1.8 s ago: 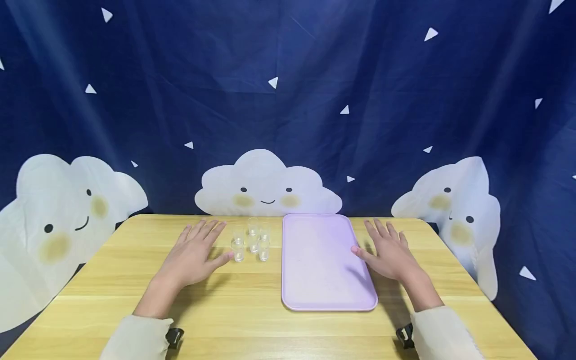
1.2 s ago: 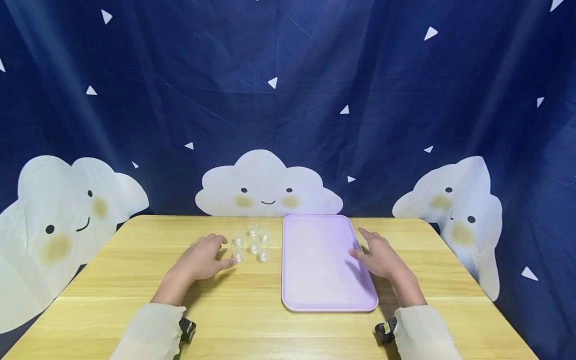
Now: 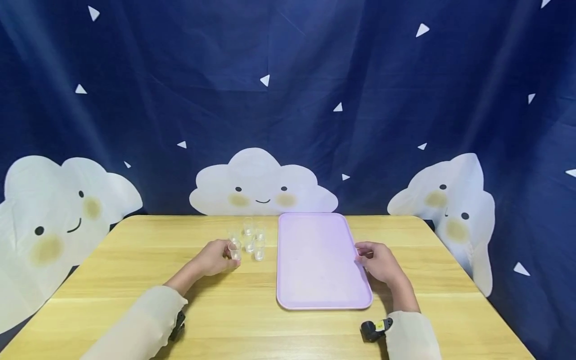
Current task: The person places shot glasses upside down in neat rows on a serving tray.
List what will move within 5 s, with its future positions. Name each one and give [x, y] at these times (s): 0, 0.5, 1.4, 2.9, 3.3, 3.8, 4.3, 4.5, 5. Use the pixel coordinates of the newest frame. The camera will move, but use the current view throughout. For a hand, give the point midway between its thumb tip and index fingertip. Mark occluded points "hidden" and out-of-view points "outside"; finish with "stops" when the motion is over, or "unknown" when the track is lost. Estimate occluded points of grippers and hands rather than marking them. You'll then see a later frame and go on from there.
clear shot glass: [235, 251] [234, 248] [264, 218] [325, 212] [331, 214] [332, 220] [332, 227] [332, 230] [332, 233]
left hand: [235, 261] [235, 259] [264, 228] [324, 216] [332, 215] [335, 221] [335, 228] [335, 228] [332, 220]

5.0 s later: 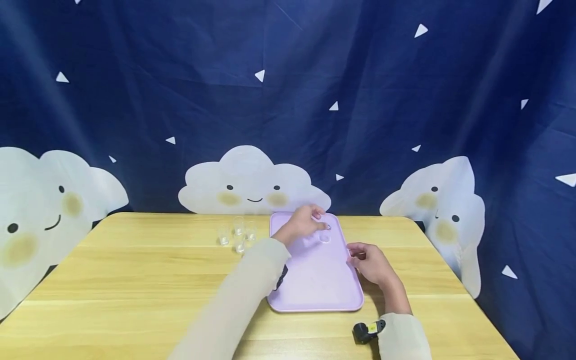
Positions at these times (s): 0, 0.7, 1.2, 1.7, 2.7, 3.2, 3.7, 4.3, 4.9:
clear shot glass: [224, 235] [224, 235] [224, 235] [222, 234] [220, 219] [225, 206] [250, 202] [277, 201] [296, 204]
left hand: [325, 220] [267, 206] [224, 221] [223, 234] [219, 227] [223, 214] [246, 208] [275, 209] [292, 206]

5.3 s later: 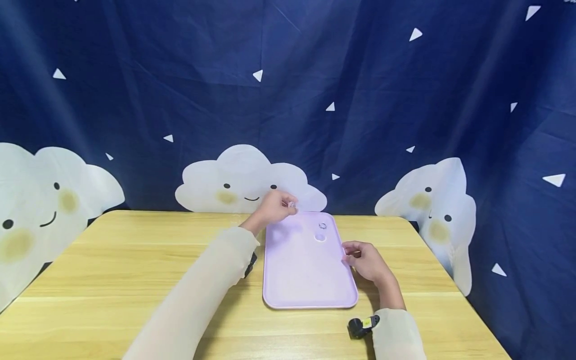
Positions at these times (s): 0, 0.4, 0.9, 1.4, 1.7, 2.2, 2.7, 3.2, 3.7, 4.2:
clear shot glass: [293, 206] [299, 208] [304, 217] [304, 224] [305, 228] stops
left hand: [295, 207] [301, 210] [306, 215] [306, 221] [306, 224] [307, 226] [299, 212] [275, 209] [251, 219] [230, 231]

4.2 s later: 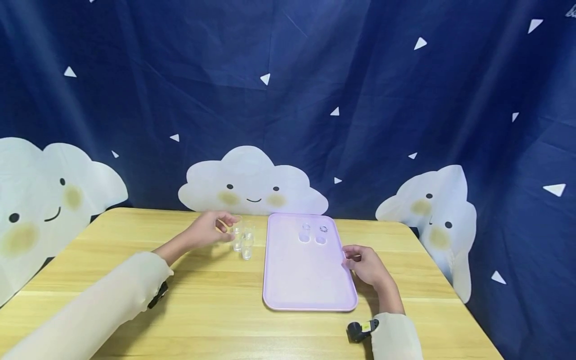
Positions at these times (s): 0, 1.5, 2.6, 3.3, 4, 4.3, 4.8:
clear shot glass: [237, 242] [237, 240] [231, 227] [246, 213] [270, 208] [276, 208] [276, 210]
left hand: [233, 231] [237, 249] [231, 236] [245, 222] [263, 215] [270, 216] [276, 217]

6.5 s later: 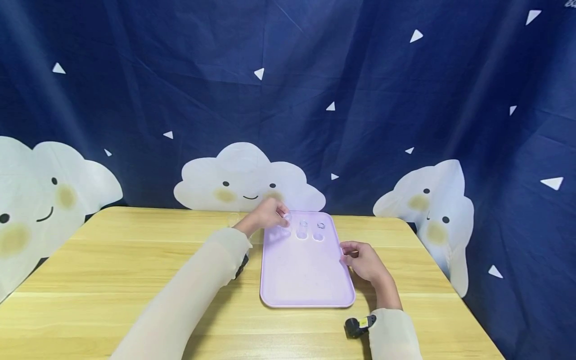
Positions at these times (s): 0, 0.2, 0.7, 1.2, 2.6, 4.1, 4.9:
left hand: [286, 222] [286, 224] [286, 227] [287, 228] [237, 209] [234, 228] [234, 232]

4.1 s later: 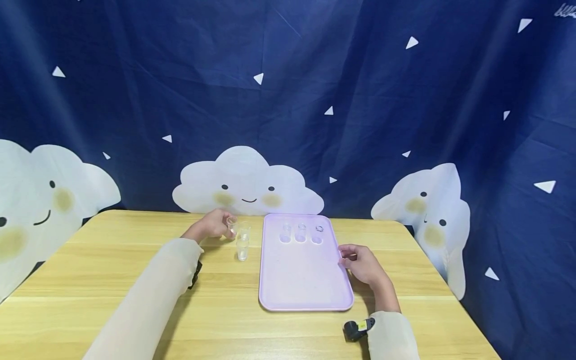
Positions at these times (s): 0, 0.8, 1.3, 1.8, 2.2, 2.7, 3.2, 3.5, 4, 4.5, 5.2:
clear shot glass: [231, 225] [231, 224] [233, 218] [237, 206] [253, 204] [273, 206] [292, 215] [302, 221] [310, 226] [316, 229] [318, 237]
left hand: [232, 231] [232, 235] [231, 228] [237, 215] [253, 213] [273, 217] [293, 223] [301, 227] [306, 231] [314, 233] [320, 239]

